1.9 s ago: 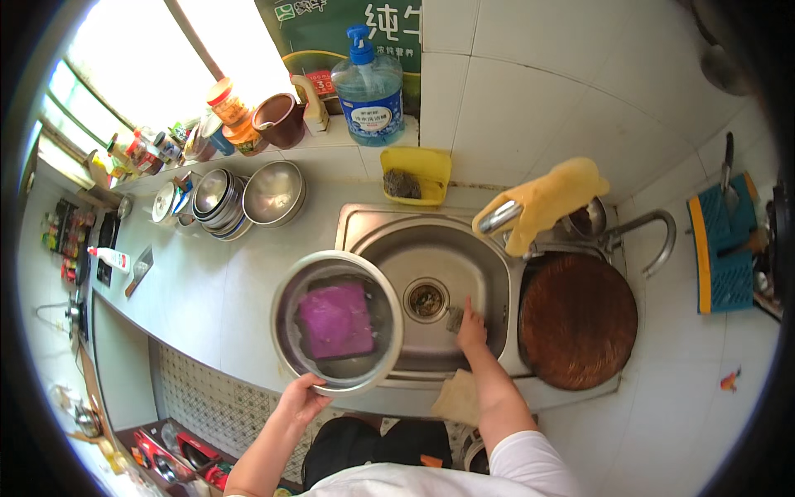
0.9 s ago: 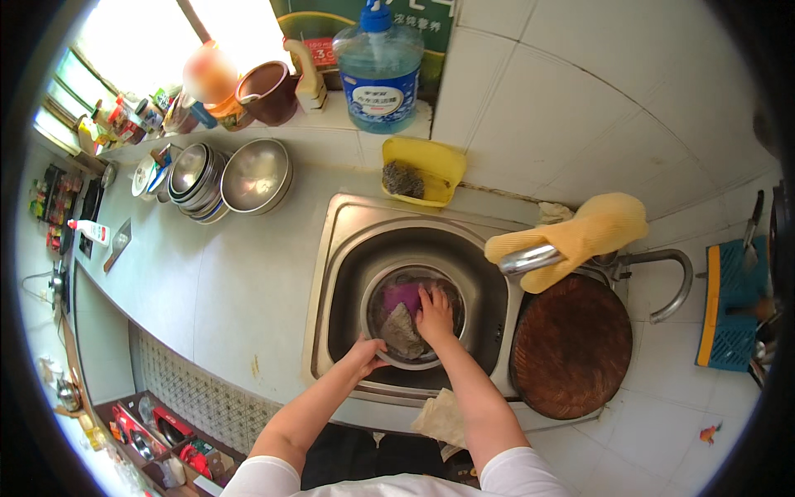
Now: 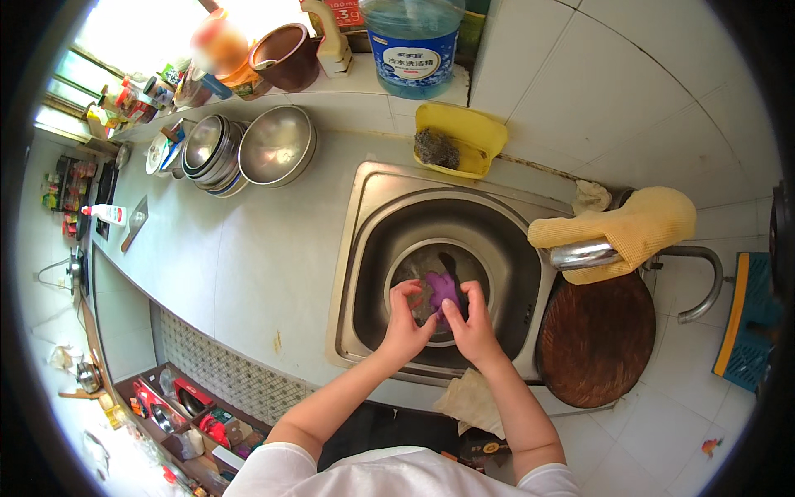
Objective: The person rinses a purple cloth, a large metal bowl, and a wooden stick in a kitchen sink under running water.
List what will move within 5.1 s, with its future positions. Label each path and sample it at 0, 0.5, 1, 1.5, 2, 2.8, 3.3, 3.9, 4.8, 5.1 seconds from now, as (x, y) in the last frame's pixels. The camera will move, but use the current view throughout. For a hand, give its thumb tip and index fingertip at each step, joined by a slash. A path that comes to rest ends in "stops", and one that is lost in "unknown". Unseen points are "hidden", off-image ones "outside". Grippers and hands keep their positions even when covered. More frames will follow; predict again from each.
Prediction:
purple and dark grey cloth: (442, 291) (445, 303) (422, 294) (431, 283) (425, 304) (419, 313) (419, 318) (430, 315) (431, 328) (407, 319)
left hand: (438, 315)/(419, 283) (395, 290)/(395, 295) (424, 302)/(427, 287) (419, 265)/(424, 270) (405, 291)/(406, 281) (404, 308)/(415, 300) (403, 296)/(426, 301) (460, 319)/(449, 310) (437, 326)/(441, 322) (432, 304)/(428, 305)
right hand: (447, 301)/(454, 294) (495, 294)/(500, 296) (442, 304)/(441, 293) (410, 300)/(416, 290) (445, 287)/(453, 285) (449, 300)/(448, 300) (433, 292)/(432, 295) (385, 367)/(389, 361) (384, 341)/(386, 331) (394, 362)/(391, 350)

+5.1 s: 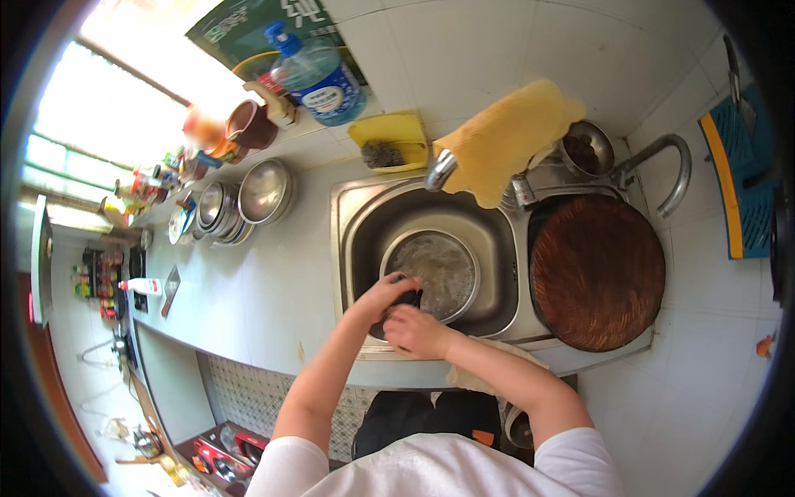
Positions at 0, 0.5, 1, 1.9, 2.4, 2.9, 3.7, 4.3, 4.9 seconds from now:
purple and dark grey cloth: (400, 302) (407, 317) (444, 292) (511, 289) (485, 287) (483, 278) (484, 278) (490, 288) (255, 381)
left hand: (417, 283)/(417, 287) (371, 298)/(378, 293) (247, 362)/(240, 352) (116, 444)/(97, 430) unknown
right hand: (398, 344)/(393, 334) (417, 302)/(420, 296) (460, 278)/(465, 273) (532, 290)/(535, 283) (509, 286)/(506, 279) (506, 277)/(504, 271) (506, 274)/(502, 270) (501, 282)/(499, 277) (265, 404)/(262, 388)

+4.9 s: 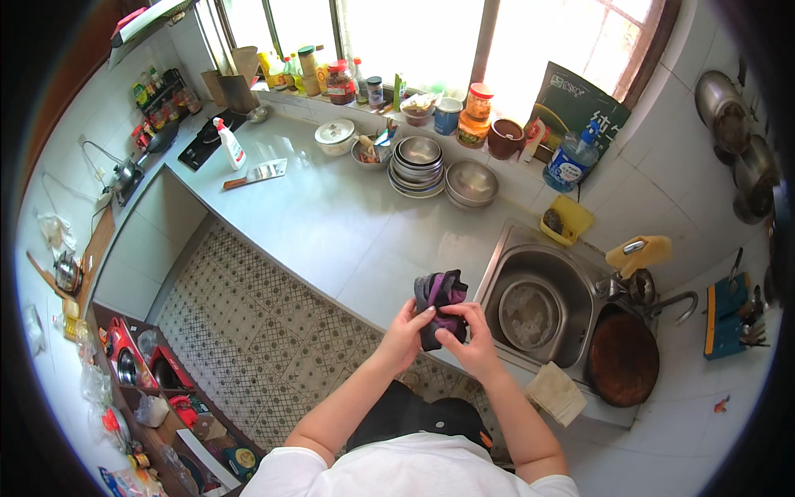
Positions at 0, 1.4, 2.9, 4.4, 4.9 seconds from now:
purple and dark grey cloth: (440, 306) (450, 345) (449, 273) (434, 325) (467, 349)
left hand: (431, 309)/(434, 298) (427, 342)/(428, 331) (389, 261)/(384, 257) (417, 332)/(429, 313) (462, 360)/(471, 338)
right hand: (443, 331)/(452, 315) (465, 325)/(472, 318) (521, 276)/(518, 271) (442, 341)/(439, 317) (474, 362)/(481, 337)

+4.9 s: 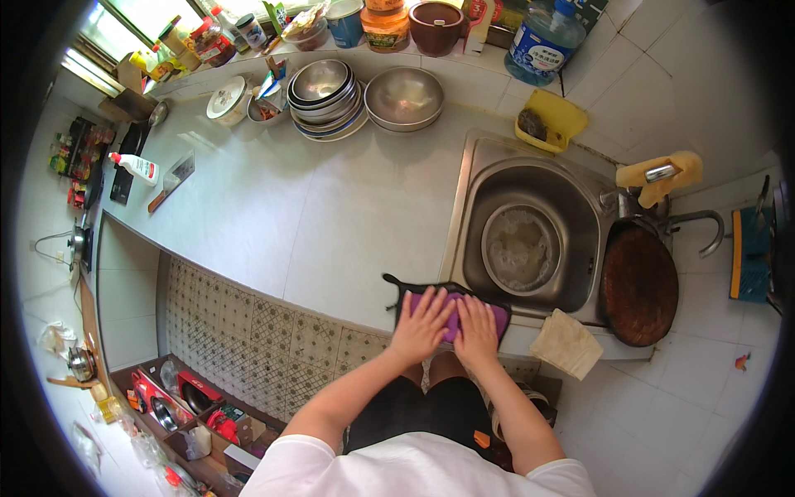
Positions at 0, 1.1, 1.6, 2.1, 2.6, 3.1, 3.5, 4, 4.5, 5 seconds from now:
purple and dark grey cloth: (450, 316) (413, 221) (462, 146) (379, 281) (372, 196) (414, 292) (469, 312) (549, 328) (434, 329) (537, 342)
left hand: (447, 331)/(451, 302) (408, 242)/(410, 211) (455, 162)/(451, 134) (367, 301)/(372, 273) (362, 222)/(362, 190) (401, 313)/(410, 286) (454, 324)/(468, 306) (536, 344)/(551, 316) (415, 348)/(426, 324) (525, 361)/(539, 338)
right hand: (461, 329)/(463, 299) (424, 238)/(418, 207) (466, 150)/(462, 128) (380, 292)/(380, 263) (371, 210)/(369, 182) (421, 304)/(425, 277) (476, 320)/(485, 299) (552, 332)/(567, 310) (440, 350)/(449, 318) (539, 354)/(555, 334)

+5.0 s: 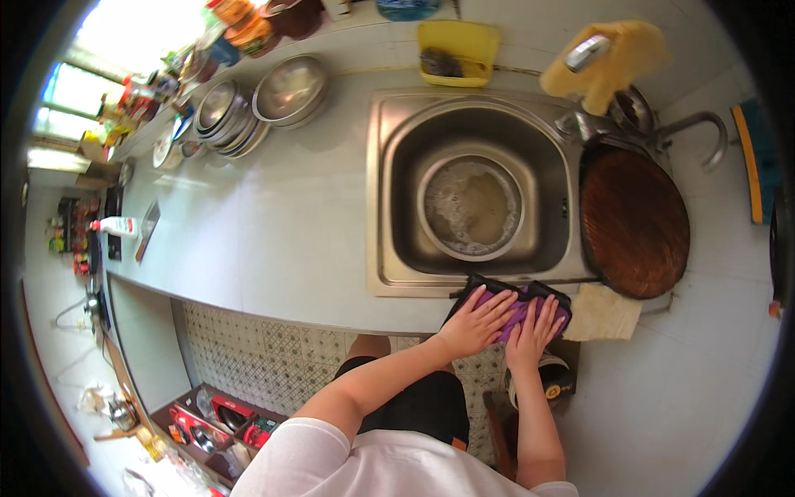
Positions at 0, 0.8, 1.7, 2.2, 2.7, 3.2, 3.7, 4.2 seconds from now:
purple and dark grey cloth: (512, 312) (255, 230) (311, 289) (193, 246) (210, 198) (212, 241) (197, 284) (232, 283)
left hand: (499, 337)/(512, 307) (257, 253)/(250, 229) (309, 312)/(309, 283) (203, 261)/(193, 245) (215, 205)/(212, 185) (215, 256)/(211, 232) (201, 302)/(201, 284) (236, 301)/(236, 278)
right hand: (519, 325)/(535, 299) (264, 248)/(253, 216) (323, 306)/(317, 270) (201, 252)/(188, 237) (217, 207)/(213, 184) (217, 252)/(216, 227) (198, 297)/(195, 274) (237, 300)/(233, 271)

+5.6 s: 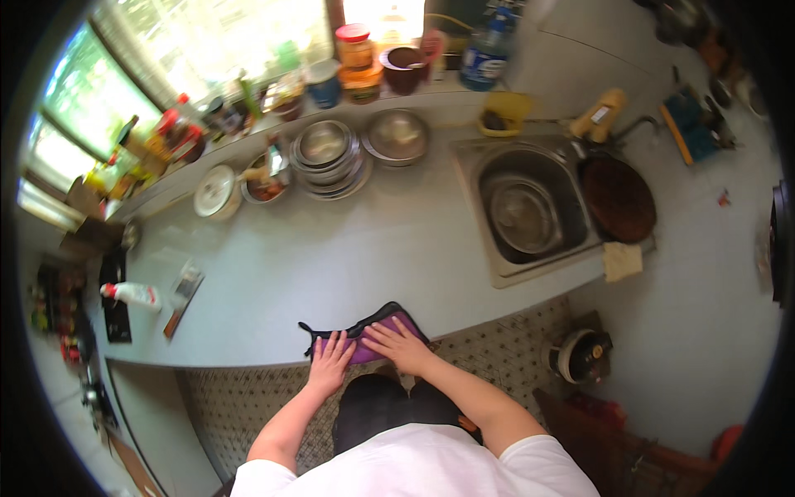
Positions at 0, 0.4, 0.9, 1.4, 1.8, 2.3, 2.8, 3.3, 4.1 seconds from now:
purple and dark grey cloth: (366, 340) (447, 323) (554, 287) (541, 255) (466, 273) (463, 280) stops
left hand: (348, 363)/(354, 343) (428, 348)/(439, 325) (550, 305)/(555, 281) (529, 261)/(521, 248) (459, 279)/(446, 270) (524, 264)/(518, 246) (514, 232)/(509, 236) (515, 236)/(501, 242) (521, 226)/(519, 225)
right hand: (393, 353)/(367, 339) (473, 340)/(453, 324) (574, 294)/(565, 280) (562, 256)/(553, 238) (522, 245)/(520, 240) (516, 248)/(515, 240) (534, 218)/(535, 221) (513, 246)/(510, 236) (546, 229)/(551, 224)

